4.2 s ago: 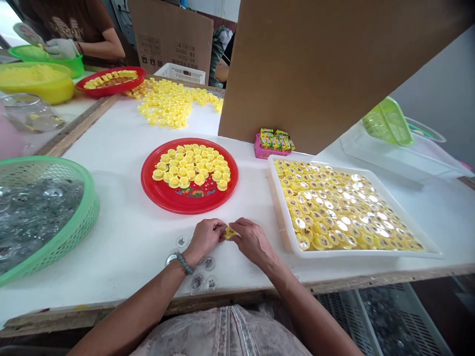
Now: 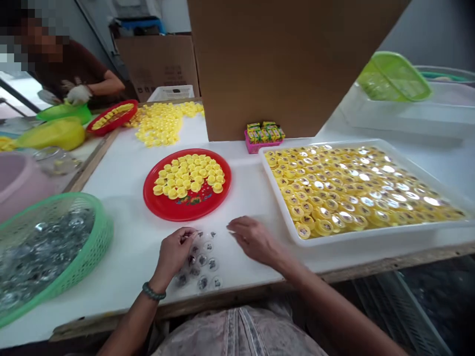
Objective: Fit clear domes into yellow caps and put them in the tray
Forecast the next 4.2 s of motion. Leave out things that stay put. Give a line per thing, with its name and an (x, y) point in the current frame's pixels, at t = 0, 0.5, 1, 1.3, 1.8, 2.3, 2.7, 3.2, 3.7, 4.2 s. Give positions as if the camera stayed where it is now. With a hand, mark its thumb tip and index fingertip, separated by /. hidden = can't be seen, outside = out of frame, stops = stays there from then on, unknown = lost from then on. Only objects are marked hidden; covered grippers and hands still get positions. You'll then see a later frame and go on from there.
yellow cap: (196, 186) (196, 186) (200, 186) (203, 187) (226, 228) (225, 230) (223, 226) (226, 227) stops
clear dome: hidden hidden (223, 224) (228, 221) (240, 232) (231, 230) (225, 231) (231, 226) (229, 229) (228, 232)
left hand: (197, 231)/(196, 231) (191, 208)/(194, 206) (202, 184)/(197, 182) (206, 191)/(204, 187) (227, 231)/(233, 222) (225, 232)/(227, 225) (222, 226)/(224, 229) (220, 228)/(225, 226) (221, 226)/(228, 223) (228, 226)/(226, 228)
right hand: (236, 231)/(227, 228) (220, 237)/(217, 240) (225, 224)/(226, 224) (228, 220)/(231, 221) (241, 232)/(246, 228) (229, 239)/(230, 221) (223, 236)/(220, 224) (233, 228)/(226, 222) (233, 230)/(228, 228) (230, 230)/(231, 231)

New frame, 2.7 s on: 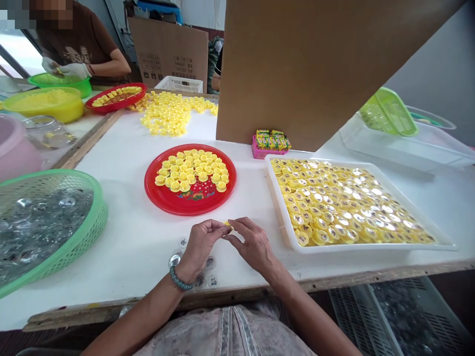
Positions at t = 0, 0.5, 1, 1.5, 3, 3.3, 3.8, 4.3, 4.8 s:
yellow cap: (228, 225) (227, 227) (228, 228) (228, 230) (405, 232) hidden hidden hidden hidden
clear dome: hidden hidden hidden hidden hidden hidden hidden (237, 234) (247, 234)
right hand: (228, 235)/(225, 223) (235, 228)/(229, 222) (234, 230)/(229, 228) (231, 230)/(232, 231) (407, 234)/(398, 224) (292, 224)/(283, 216) (217, 255)/(216, 256) (237, 236)/(233, 234) (248, 233)/(247, 230)

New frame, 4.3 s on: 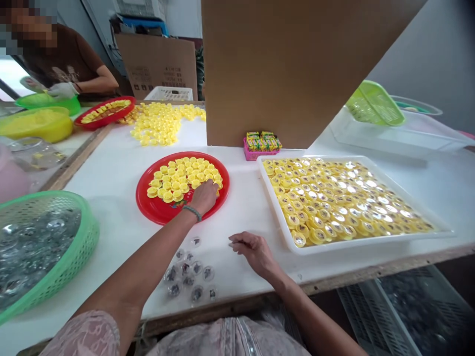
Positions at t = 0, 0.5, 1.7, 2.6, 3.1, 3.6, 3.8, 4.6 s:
yellow cap: (217, 192) (216, 200) (225, 236) stops
clear dome: (232, 242) (242, 241) (233, 241) (226, 245) (227, 239) stops
left hand: (217, 195)/(217, 193) (217, 203)/(217, 199) (229, 240)/(225, 233) (226, 243)/(220, 231) (216, 242)/(221, 235) (219, 238)/(225, 238) stops
right hand: (232, 245)/(229, 243) (242, 241)/(242, 237) (234, 242)/(234, 235) (228, 253)/(221, 239) (229, 240)/(222, 233) (228, 243)/(223, 243) (227, 242)/(223, 242) (229, 242)/(223, 233)

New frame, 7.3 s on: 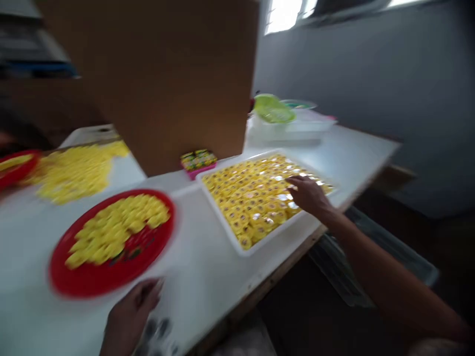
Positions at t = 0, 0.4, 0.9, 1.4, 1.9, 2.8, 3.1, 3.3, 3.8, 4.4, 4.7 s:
yellow cap: (112, 251) (112, 251) (112, 251) (112, 251) (112, 251) (112, 251) (112, 251) (112, 251) (124, 256) (141, 264) (168, 288)
clear dome: hidden hidden (146, 293) (146, 295) (146, 309) (153, 297) (149, 302) (159, 299) (170, 286) (176, 280) (173, 284)
left hand: (157, 287)/(155, 286) (125, 312)/(131, 306) (140, 297)/(148, 285) (139, 295)/(142, 293) (147, 305)/(153, 294) (153, 297)/(150, 283) (153, 302)/(152, 284) (147, 293)/(147, 278) (114, 252)/(114, 247) (138, 268)/(142, 254) (165, 293)/(174, 272)
right hand: (287, 189)/(281, 183) (157, 313)/(146, 318) (151, 293)/(150, 299) (150, 287)/(151, 294) (156, 307)/(137, 304) (158, 308)/(148, 292) (160, 310)/(143, 304) (162, 304)/(151, 300) (169, 294)/(166, 284) (173, 290)/(168, 278) (174, 292)/(166, 281)

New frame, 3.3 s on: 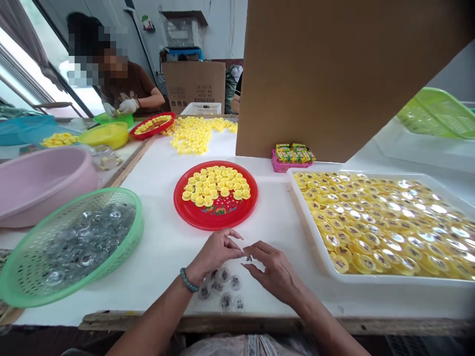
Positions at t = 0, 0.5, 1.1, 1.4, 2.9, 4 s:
yellow cap: (208, 201) (217, 209) (230, 222) (246, 253) (249, 255) (252, 255)
clear dome: (249, 258) (258, 255) (264, 253) (259, 254) (251, 256) (254, 256)
left hand: (244, 248)/(240, 236) (213, 202)/(213, 198) (232, 224)/(236, 215) (248, 256)/(258, 244) (245, 255)/(250, 247) (245, 254)/(252, 251)
right hand: (250, 264)/(243, 255) (254, 259)/(255, 250) (261, 260)/(258, 247) (259, 262)/(253, 248) (253, 259)/(249, 251) (254, 258)/(251, 249)

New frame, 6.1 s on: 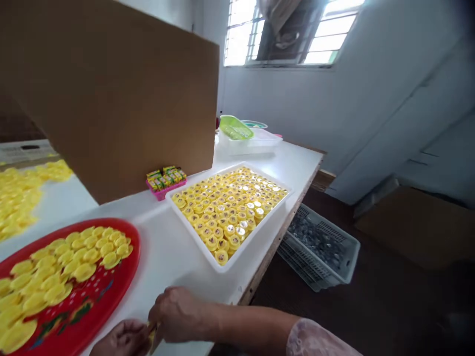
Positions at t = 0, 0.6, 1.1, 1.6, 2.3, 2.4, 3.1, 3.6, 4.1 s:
yellow cap: (152, 336) (239, 195) (248, 188) hidden hidden hidden hidden hidden hidden
clear dome: (154, 337) (240, 194) hidden hidden hidden hidden hidden hidden hidden
yellow cap: (16, 336) (16, 336) (16, 336) (16, 336) (16, 336) (16, 336) (25, 334) (143, 311) (150, 313)
clear dome: hidden hidden hidden hidden hidden hidden (150, 333) (167, 314) (158, 325)
right hand: (154, 337)/(158, 327) (238, 198)/(236, 194) (248, 193)/(249, 192) (228, 198)/(224, 196) outside outside (149, 347)/(145, 326) (167, 326)/(160, 298) (172, 328)/(149, 309)

